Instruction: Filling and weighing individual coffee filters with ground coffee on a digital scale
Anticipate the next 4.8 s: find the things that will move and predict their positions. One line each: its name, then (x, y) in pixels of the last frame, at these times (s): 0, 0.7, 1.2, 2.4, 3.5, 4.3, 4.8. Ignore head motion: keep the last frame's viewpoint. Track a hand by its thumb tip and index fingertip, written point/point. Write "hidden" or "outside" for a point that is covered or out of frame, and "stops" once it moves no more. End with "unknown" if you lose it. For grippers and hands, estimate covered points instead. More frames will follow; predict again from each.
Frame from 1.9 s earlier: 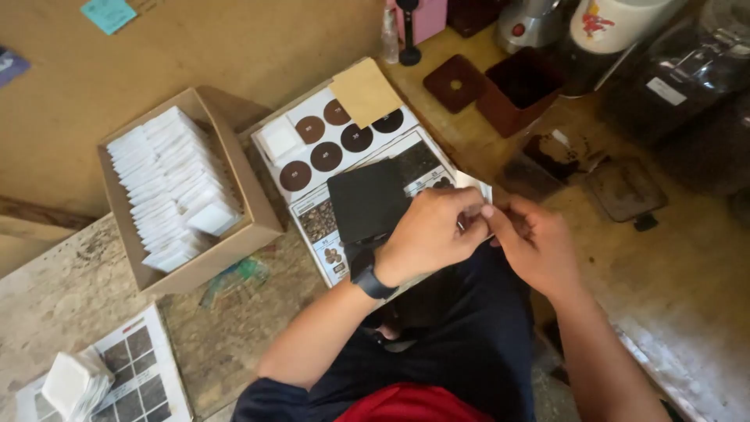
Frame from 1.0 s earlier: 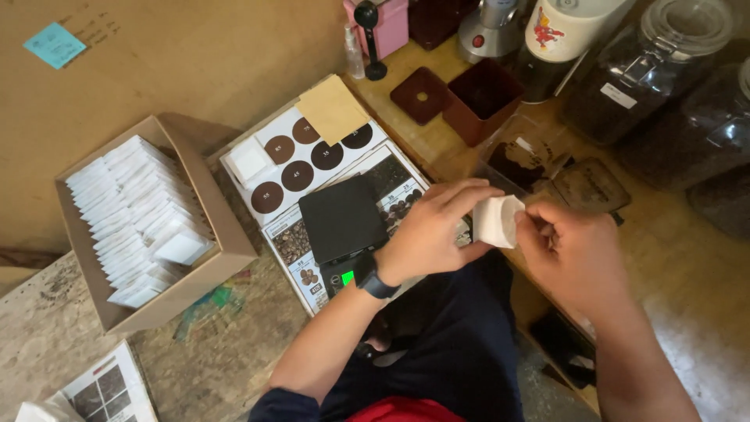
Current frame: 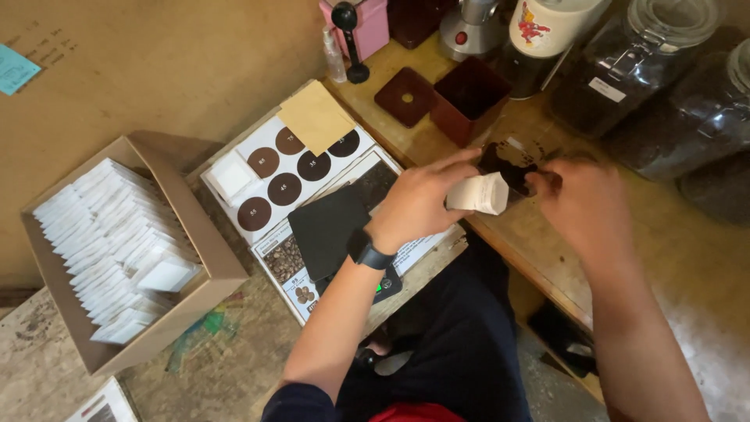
white paper drip coffee filter bag: (478, 195) (481, 198) (482, 195) (489, 191) (503, 156) (492, 160) (494, 167)
dark long-handled spoon: (530, 171) (526, 146) (511, 164) (535, 160) (587, 141) (594, 134) (528, 168)
left hand: (466, 210)/(480, 177) (462, 212)/(480, 182) (468, 211)/(480, 179) (478, 207)/(480, 172) (504, 180)/(487, 150) (505, 178)/(483, 145) (507, 184)/(482, 156)
right hand: (529, 177)/(538, 174) (550, 154)/(552, 151) (508, 172)/(507, 165) (556, 142)/(558, 144) (648, 121)/(651, 133) (663, 116)/(660, 122) (528, 168)/(535, 163)

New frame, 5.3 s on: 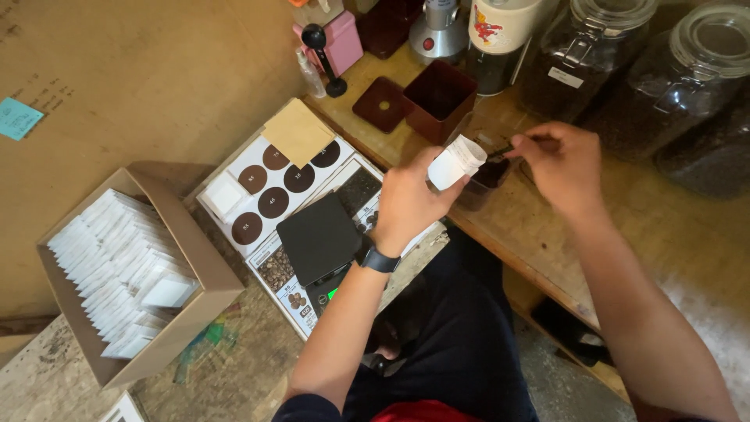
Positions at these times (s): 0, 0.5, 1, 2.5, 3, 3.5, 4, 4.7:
white paper drip coffee filter bag: (456, 163) (442, 154) (468, 149) (320, 216) (298, 245) (289, 254) (288, 253) (296, 246)
dark long-handled spoon: (502, 152) (518, 143) (544, 128) (506, 157) (508, 170) stops
left hand: (464, 179)/(444, 155) (452, 170)/(431, 140) (472, 167)/(453, 135) (337, 228)/(316, 208) (313, 259)/(294, 234) (294, 252)/(277, 226) (249, 240)/(253, 238) (309, 258)/(289, 228)
right hand: (515, 138)/(519, 138) (567, 122)/(565, 129) (605, 101)/(606, 107) (512, 140)/(524, 143) (514, 193)/(532, 181) (505, 216)/(517, 205) stops

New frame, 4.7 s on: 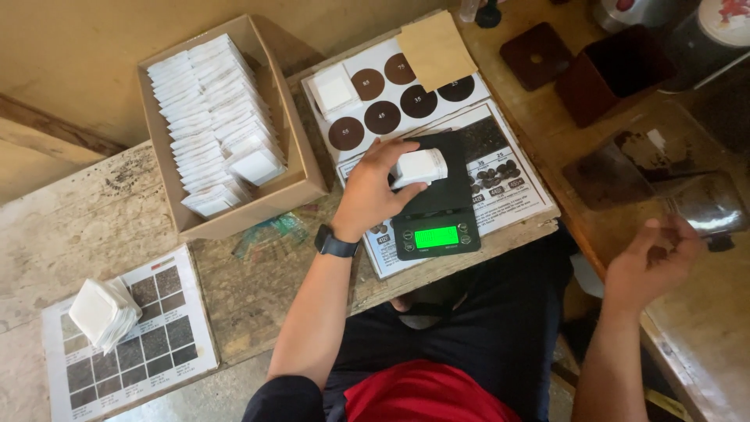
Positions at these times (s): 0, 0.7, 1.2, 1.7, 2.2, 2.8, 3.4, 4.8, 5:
white paper drip coffee filter bag: (420, 168) (431, 153) (536, 175) (605, 171) (607, 165) (612, 159) (619, 158) (649, 141) (683, 135)
dark long-handled spoon: (680, 177) (680, 177) (668, 169) (662, 160) (688, 154) (715, 150) (716, 150) (748, 139) outside
left hand: (425, 185)/(418, 146) (436, 167)/(423, 140) (541, 195)/(532, 161) (616, 184)/(592, 154) (616, 178)/(594, 149) (619, 173)/(602, 148) (625, 173)/(609, 148) (651, 158)/(642, 127) (677, 155)/(675, 116)
right hand: (656, 224)/(670, 219) (700, 185)/(737, 170) (679, 160)/(691, 164) (673, 161)/(667, 162) (726, 142)/(723, 143) outside outside outside outside

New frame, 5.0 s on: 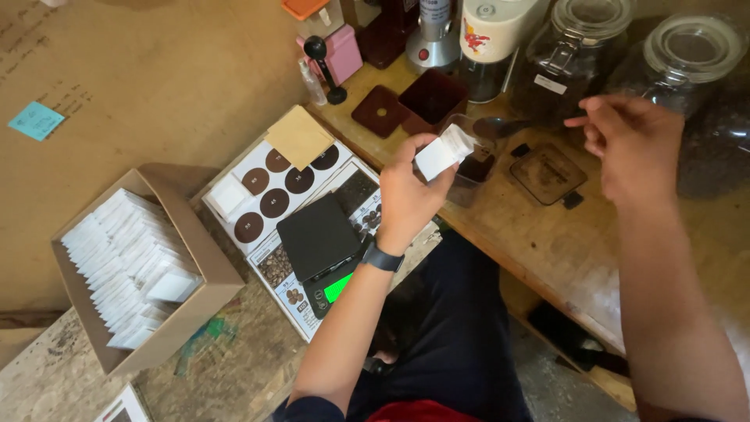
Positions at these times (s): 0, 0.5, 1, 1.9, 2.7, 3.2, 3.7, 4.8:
white paper drip coffee filter bag: (444, 152) (470, 144) (439, 147) (308, 244) (298, 247) (297, 246) (302, 242) (290, 242)
dark long-handled spoon: (524, 124) (545, 119) (503, 122) (400, 191) (293, 231) stops
left hand: (453, 166)/(436, 141) (481, 158)/(465, 132) (452, 160)/(427, 139) (318, 255)/(301, 225) (289, 243)/(278, 224) (296, 249)/(280, 225) (314, 251)/(294, 222) (313, 250)/(298, 227)
right hand: (589, 102)/(585, 108) (568, 105)/(566, 102) (612, 101)/(603, 102) (513, 147)/(515, 146) (485, 167)/(498, 151) (488, 169)/(500, 154) (437, 221)/(451, 201) (294, 237)/(296, 233)

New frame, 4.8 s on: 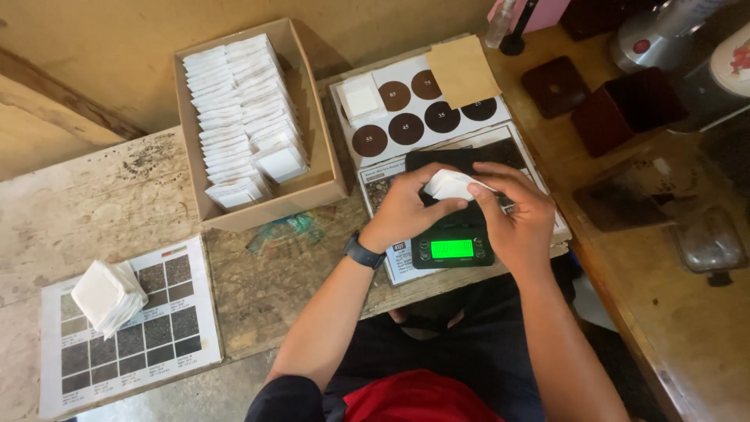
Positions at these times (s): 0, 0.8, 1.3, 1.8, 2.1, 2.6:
white paper drip coffee filter bag: (452, 185) (452, 181) (449, 189) (453, 188) (454, 190) (428, 201)
left hand: (466, 203)/(463, 173) (458, 197)/(449, 173) (453, 193)/(455, 170) (449, 203)/(452, 169) (445, 200)/(447, 174) (420, 215)/(424, 191)
right hand: (468, 184)/(472, 180) (462, 195)/(467, 186) (453, 206)/(464, 182) (451, 206)/(466, 199) (454, 208)/(465, 196) (428, 219)/(444, 218)

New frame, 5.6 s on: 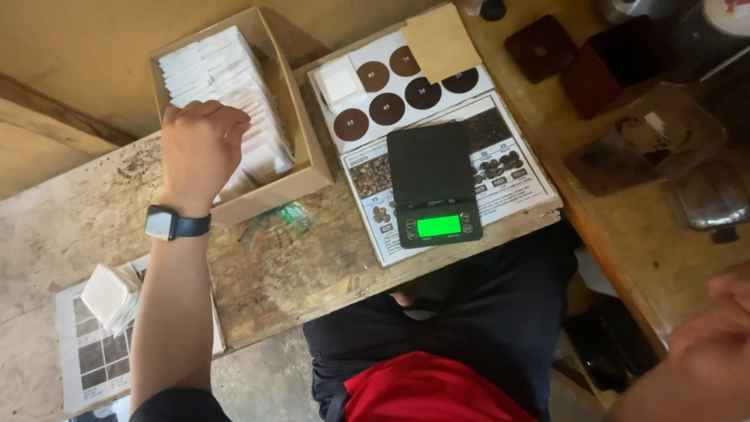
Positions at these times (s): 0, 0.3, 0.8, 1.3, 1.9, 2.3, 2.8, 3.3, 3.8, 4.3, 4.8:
white paper drip coffee filter bag: (339, 82) (339, 82) (339, 82) (351, 82) (352, 84) (347, 76) (452, 98) (525, 191) (549, 207) (580, 209) (604, 202)
left hand: (243, 126)/(248, 126) (291, 96)/(285, 109) (338, 101)/(336, 97) (333, 91)/(333, 95) (333, 91)/(334, 96) (337, 82)/(325, 86) (434, 119)/(447, 125) (534, 214)/(530, 213) (553, 240)/(574, 178) (573, 218)/(600, 180) (589, 209)/(623, 166)
right hand: outside/(714, 285) (738, 301)/(704, 289) (684, 265)/(688, 264) (680, 264)/(683, 263) (677, 262)/(681, 263) (676, 261)/(680, 260) (613, 232)/(612, 225) (544, 215)/(540, 213) (581, 218)/(580, 223) (619, 220)/(610, 227) (622, 205)/(627, 212)

